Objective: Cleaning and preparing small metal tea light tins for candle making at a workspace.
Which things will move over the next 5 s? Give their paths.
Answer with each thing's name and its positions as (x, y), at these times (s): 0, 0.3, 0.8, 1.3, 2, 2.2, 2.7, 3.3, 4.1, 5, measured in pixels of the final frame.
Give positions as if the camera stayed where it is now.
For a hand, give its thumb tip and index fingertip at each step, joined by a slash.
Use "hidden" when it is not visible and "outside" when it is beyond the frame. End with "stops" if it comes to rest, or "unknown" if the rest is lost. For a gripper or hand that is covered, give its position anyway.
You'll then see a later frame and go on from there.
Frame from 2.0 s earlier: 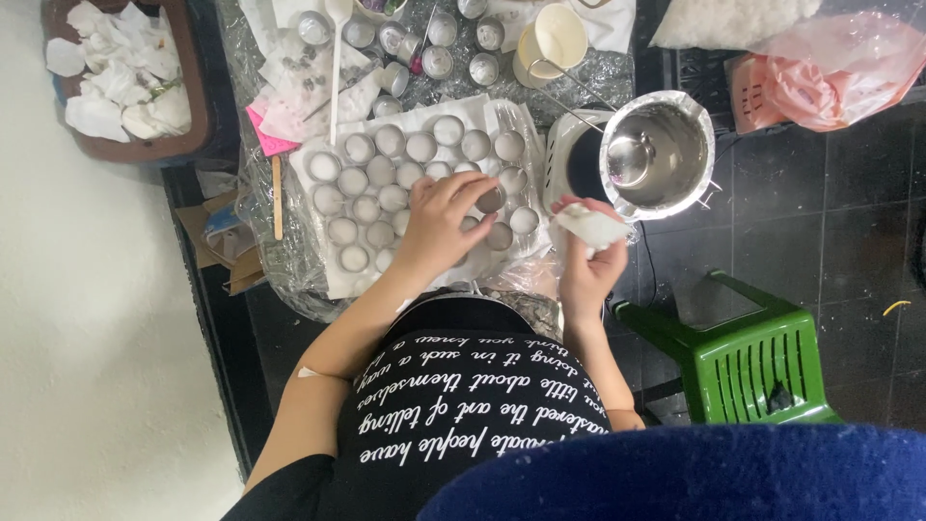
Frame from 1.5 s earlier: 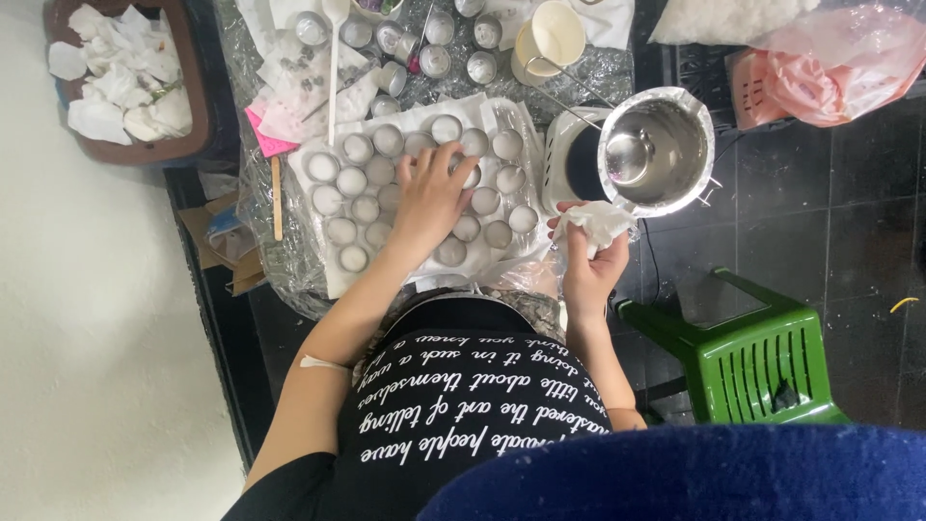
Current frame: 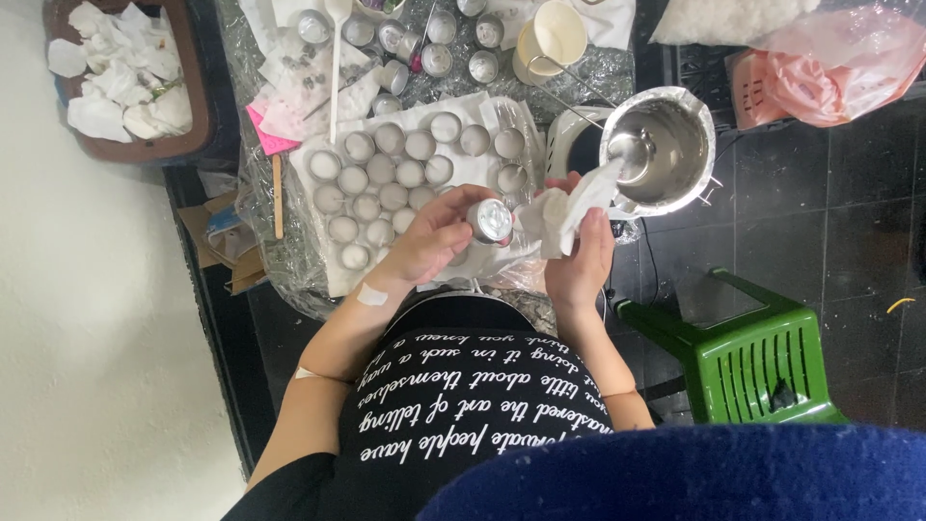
white paper tissue: (576, 207) (566, 222) (550, 241) (664, 220) (655, 214) (645, 201) (479, 244) (506, 219) (528, 221) (554, 210)
small metal tea light tin: (491, 220) (491, 218) (501, 222) (499, 229) (500, 233) (496, 224) (487, 228) (478, 233) (520, 254) (470, 174)
left hand: (475, 231)/(499, 199) (472, 229)/(497, 199) (492, 243)/(499, 202) (498, 251)/(481, 189) (498, 255)/(494, 226) (498, 252)/(481, 217) (482, 243)/(495, 218) (496, 246)/(485, 208) (506, 272)/(523, 251) (469, 170)/(477, 130)
right hand: (599, 212)/(575, 178) (579, 225)/(597, 184) (520, 243)/(528, 232) (700, 173)/(701, 166) (662, 166)/(669, 165) (664, 194)/(691, 161) (492, 268)/(492, 227) (518, 237)/(519, 198) (532, 224)/(525, 216) (557, 218)/(556, 202)

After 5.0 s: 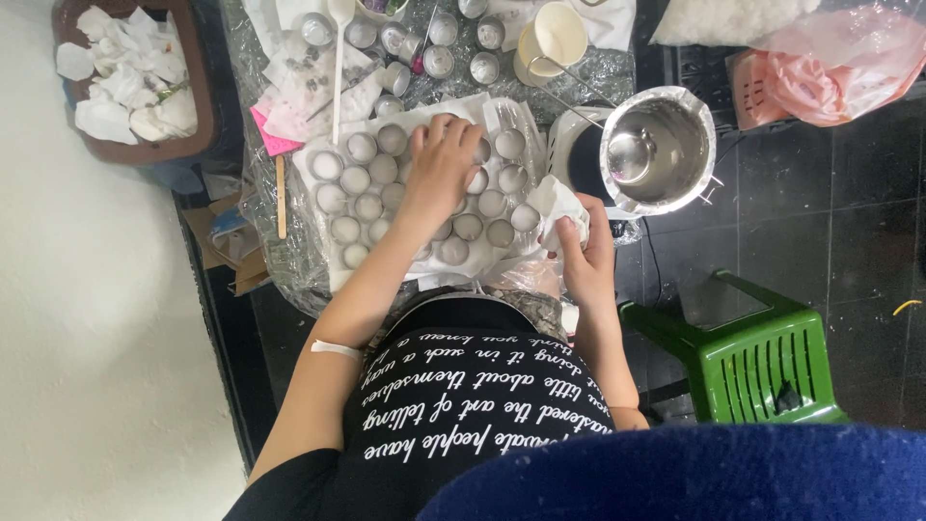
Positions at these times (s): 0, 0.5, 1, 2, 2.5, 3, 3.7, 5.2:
white paper tissue: (558, 210) (566, 189) (501, 201) (525, 283) (537, 236) (556, 231) (556, 209) (508, 253)
small metal tea light tin: (477, 149) (487, 186) (486, 215) (501, 227) (507, 232) (486, 133) (476, 139) (476, 139)
small metal tea light tin: (444, 124) (444, 124) (444, 124) (444, 124) (444, 124) (452, 138) (462, 158) hidden
left hand: (473, 170)/(482, 130) (481, 213)/(485, 162) (477, 232)/(484, 193) (496, 284)/(520, 268) (505, 237)/(522, 234) (489, 151)/(485, 107) (457, 172)/(457, 129) (495, 233)/(500, 216)
right hand: (562, 217)/(561, 202) (573, 215)/(594, 177) (497, 241)/(515, 197) (529, 311)/(509, 278) (527, 252)/(525, 223) (548, 238)/(548, 219) (564, 216)/(551, 202) (497, 252)/(508, 232)

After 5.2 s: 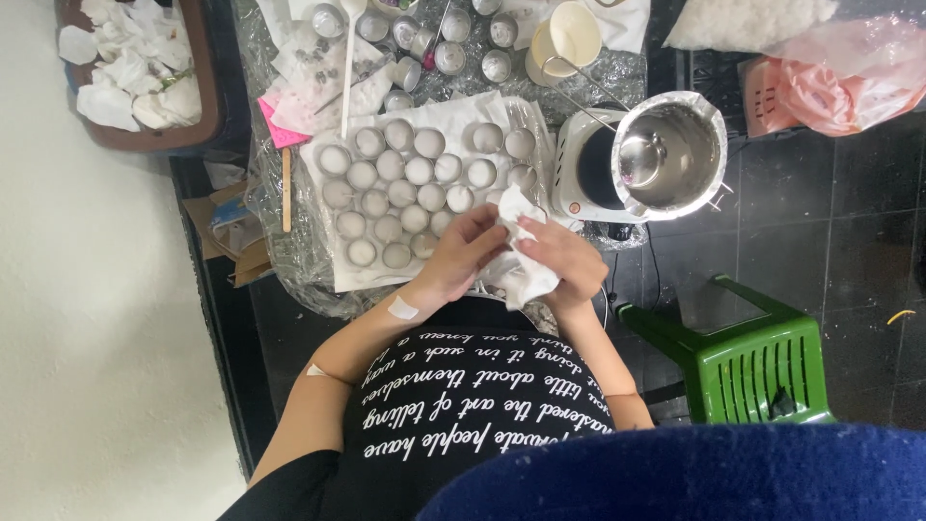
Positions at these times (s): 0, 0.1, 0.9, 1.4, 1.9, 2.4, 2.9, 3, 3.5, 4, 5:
white paper tissue: (521, 253) (522, 246) (576, 215) (569, 205) (570, 205) (480, 233) (494, 240) (514, 244) (494, 240) (500, 259) (514, 234)
small metal tea light tin: (447, 168) (447, 168) (448, 169) (448, 169) (469, 176) hidden hidden hidden hidden hidden (455, 161)
left hand: (506, 233)/(511, 216) (506, 234)/(516, 218) (474, 135)/(469, 90) (457, 188)/(450, 149) (463, 198)/(458, 164) (472, 219)/(484, 186) (489, 227)/(495, 189) (492, 231)/(497, 191) (492, 238)/(502, 212) (498, 254)/(511, 228) (459, 175)/(457, 141)
right hand: (509, 252)/(523, 233) (505, 255)/(520, 227) (580, 221)/(592, 201) (593, 214)/(599, 204) (588, 209)/(593, 199) (486, 244)/(490, 194) (487, 280)/(496, 208) (529, 277)/(498, 207) (497, 253)/(504, 221) (514, 249)/(528, 242) (535, 229)/(541, 220)

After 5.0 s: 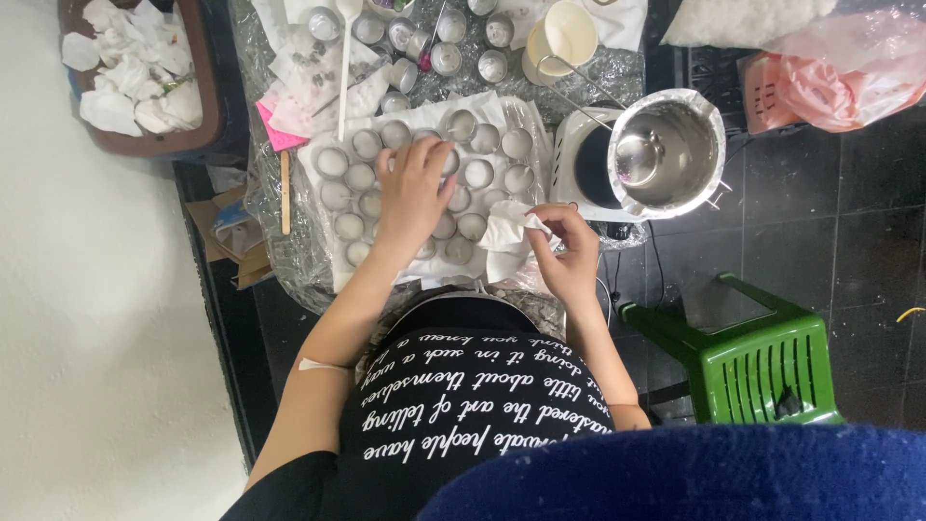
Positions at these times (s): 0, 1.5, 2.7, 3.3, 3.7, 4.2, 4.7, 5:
white paper tissue: (508, 234) hidden (434, 83) (496, 230) (497, 238) (492, 239) (509, 247) (512, 245)
small metal tea light tin: (460, 124) (377, 175) (376, 180) (423, 177) (433, 181) (434, 184) (445, 191) (449, 195)
thin metal pick tool: hidden hidden hidden (460, 196) (462, 201) (456, 208) (468, 216) (472, 213)
left hand: (453, 176)/(450, 143) (367, 182)/(371, 149) (377, 201)/(376, 199) (435, 203)/(426, 197) (445, 207)/(440, 203) (445, 209)/(441, 207) (452, 214)/(450, 208) (457, 219)/(453, 211)
right hand: (529, 229)/(535, 220) (443, 10)/(448, 8) (408, 67)/(419, 56) (462, 211)/(471, 207) (467, 215)/(472, 207) (461, 216)/(469, 216) (474, 228)/(482, 221) (477, 226)/(483, 219)

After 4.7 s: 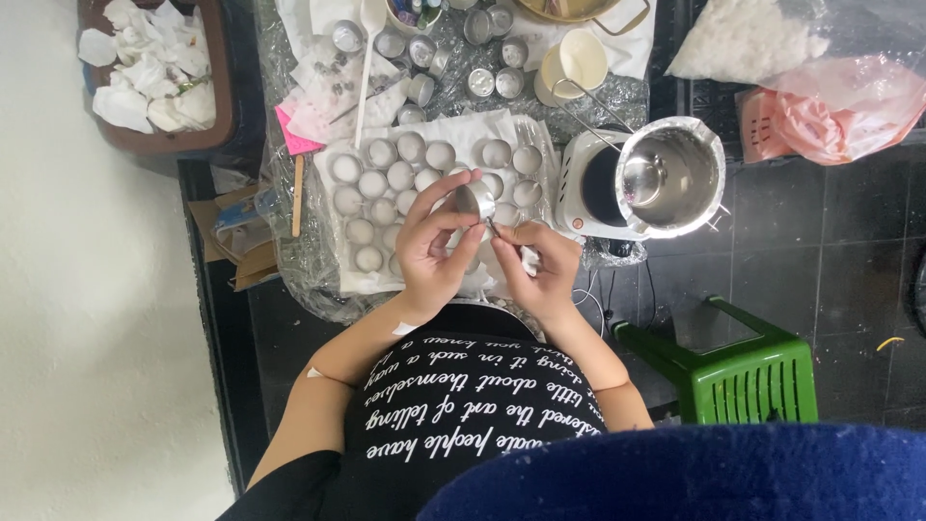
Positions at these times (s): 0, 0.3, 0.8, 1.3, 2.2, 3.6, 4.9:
white paper tissue: (530, 259) (533, 257) (528, 258) (568, 271) (671, 260) (689, 262) (695, 271)
small metal tea light tin: (475, 201) (478, 206) (476, 207) (447, 150) (468, 136) hidden hidden
thin metal pick tool: (492, 227) (495, 224) (492, 225) (550, 222) (648, 218) (670, 222) (670, 233)
left hand: (479, 224)/(478, 219) (483, 229)/(480, 222) (479, 231)/(477, 221) (455, 174)/(449, 162) (480, 145)/(479, 118) (601, 144)/(628, 113) (601, 148)/(626, 121)
right hand: (497, 239)/(505, 232) (500, 237)/(506, 231) (497, 240)/(502, 236) (541, 252)/(547, 249) (648, 233)/(659, 228) (676, 237)/(679, 232) (675, 244)/(683, 238)

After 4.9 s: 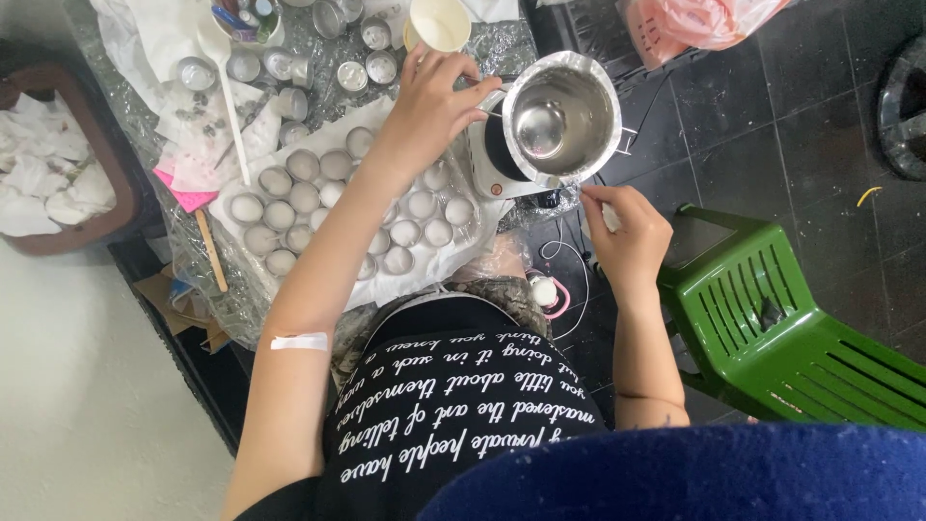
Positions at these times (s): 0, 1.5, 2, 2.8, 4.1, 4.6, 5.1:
white paper tissue: (611, 217) (618, 224) (530, 225) (465, 243) (379, 233) (446, 209) (436, 209)
thin metal pick tool: (574, 187) (595, 180) hidden hidden hidden hidden hidden
left hand: (485, 119)/(497, 84) (483, 125)/(495, 88) (481, 210)/(486, 175) (315, 132)/(300, 109) (375, 230)/(397, 217) (368, 203)/(346, 170) (388, 221)/(366, 204)
right hand: (583, 196)/(589, 188) (598, 195)/(601, 193) (505, 210)/(508, 205) (473, 222)/(474, 197) (385, 239)/(349, 204) (452, 195)/(441, 178) (452, 217)/(442, 165)

